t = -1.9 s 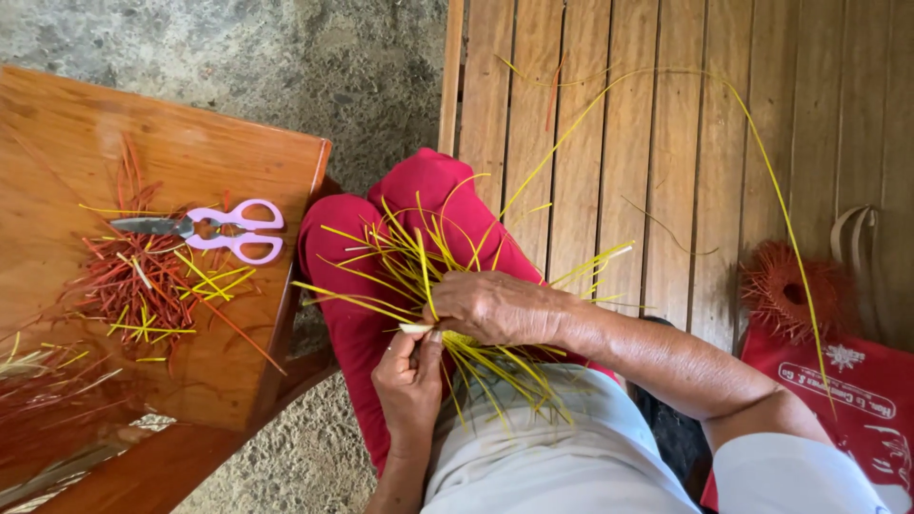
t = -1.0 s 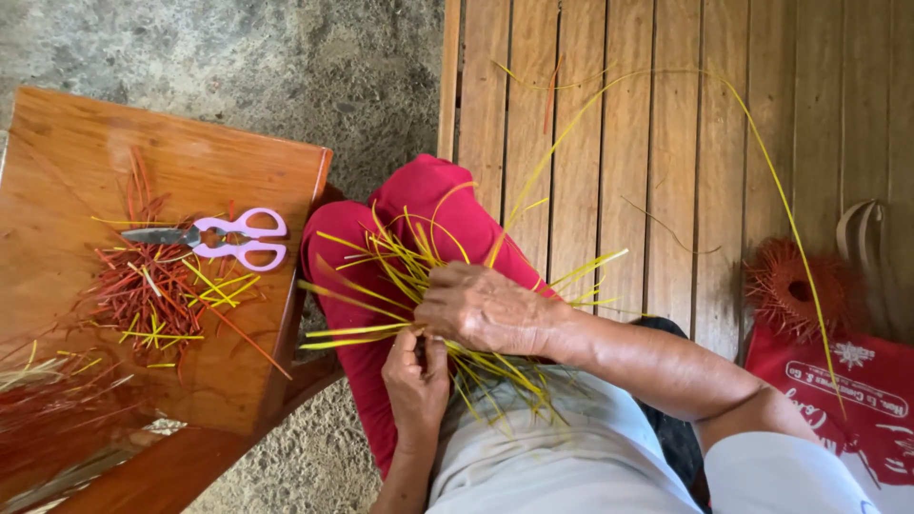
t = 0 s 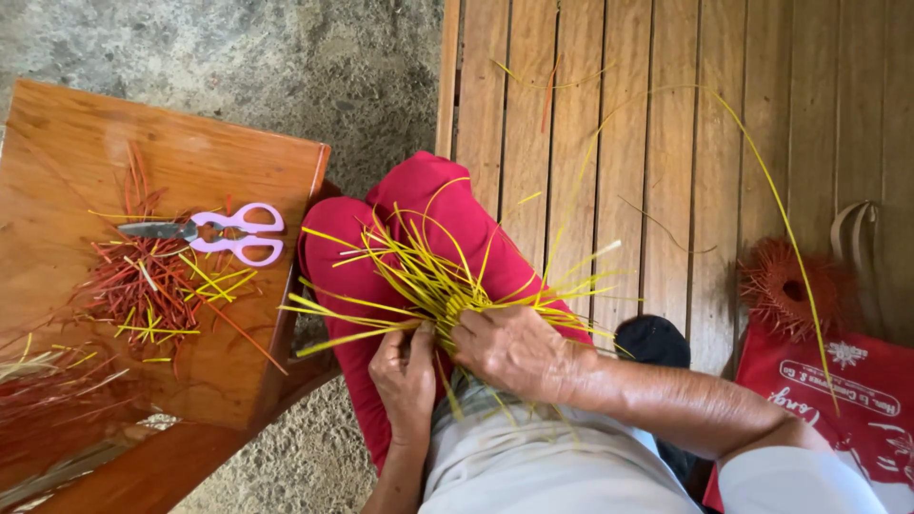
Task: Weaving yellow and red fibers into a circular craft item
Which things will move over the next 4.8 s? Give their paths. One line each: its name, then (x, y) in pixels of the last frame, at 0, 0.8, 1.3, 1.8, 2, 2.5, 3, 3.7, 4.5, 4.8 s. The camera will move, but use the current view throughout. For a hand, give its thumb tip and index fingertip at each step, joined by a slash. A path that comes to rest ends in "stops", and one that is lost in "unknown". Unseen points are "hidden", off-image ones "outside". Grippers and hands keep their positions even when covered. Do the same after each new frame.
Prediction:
yellow woven fiber craft with loose strands: (454, 311) (471, 316) (473, 318) (476, 319) (475, 317) (469, 323) (466, 321) (456, 316) (448, 319) (446, 323)
left hand: (424, 332)/(426, 326) (437, 328)/(435, 321) (444, 332)/(440, 322) (445, 329)/(440, 319) (444, 333)/(439, 322) (447, 327)/(439, 316) (440, 327)/(435, 318) stops
right hand: (466, 353)/(469, 352) (567, 391)/(555, 382) (564, 396)/(557, 397) (563, 407)/(566, 412) (603, 376)/(581, 355) unknown

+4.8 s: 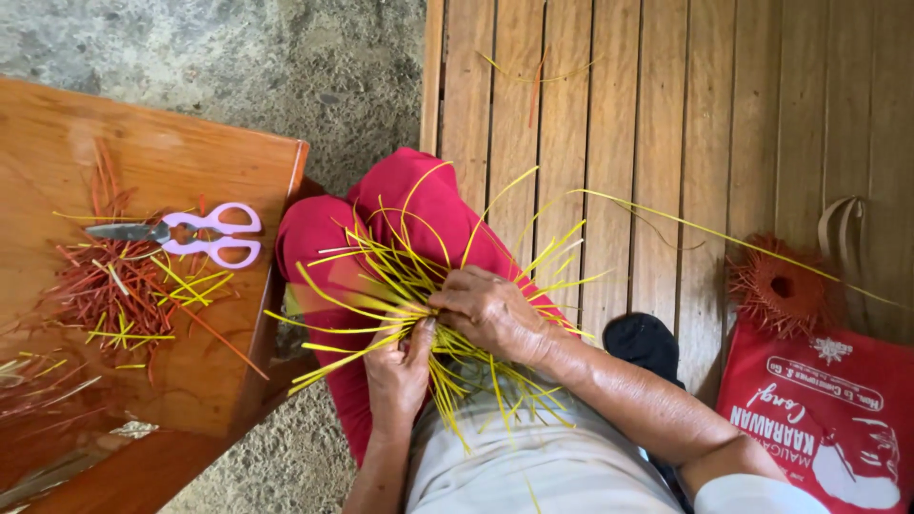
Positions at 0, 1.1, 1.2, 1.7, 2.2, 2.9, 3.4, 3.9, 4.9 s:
yellow woven fiber craft with loose strands: (436, 320) (427, 334) (428, 334) (428, 337) (435, 343) (438, 343) (441, 340) (432, 341) (431, 342)
left hand: (429, 326)/(421, 310) (403, 355)/(380, 349) (396, 355)/(378, 349) (393, 356)/(388, 345) (394, 360)/(391, 344) (407, 359)/(406, 346) stops
right hand: (444, 316)/(433, 304) (432, 327)/(429, 322) (430, 330)/(428, 323) (438, 326)/(426, 323) (432, 334)/(427, 335) (436, 336)/(435, 337) (438, 328)/(421, 320) (429, 338)/(425, 336) (431, 333)/(423, 335)

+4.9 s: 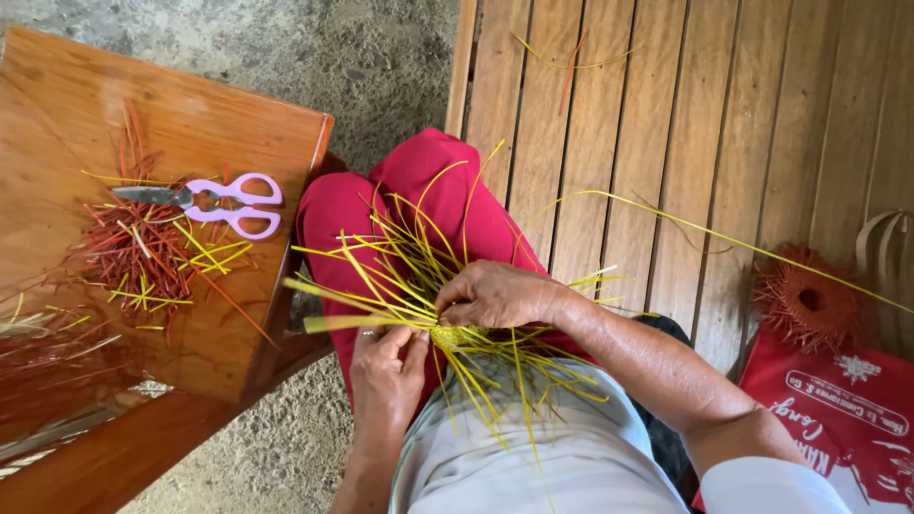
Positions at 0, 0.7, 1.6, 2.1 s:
right hand: (450, 321)/(441, 323) (453, 316)/(443, 308) (426, 342)/(425, 337) (456, 338)/(430, 333)

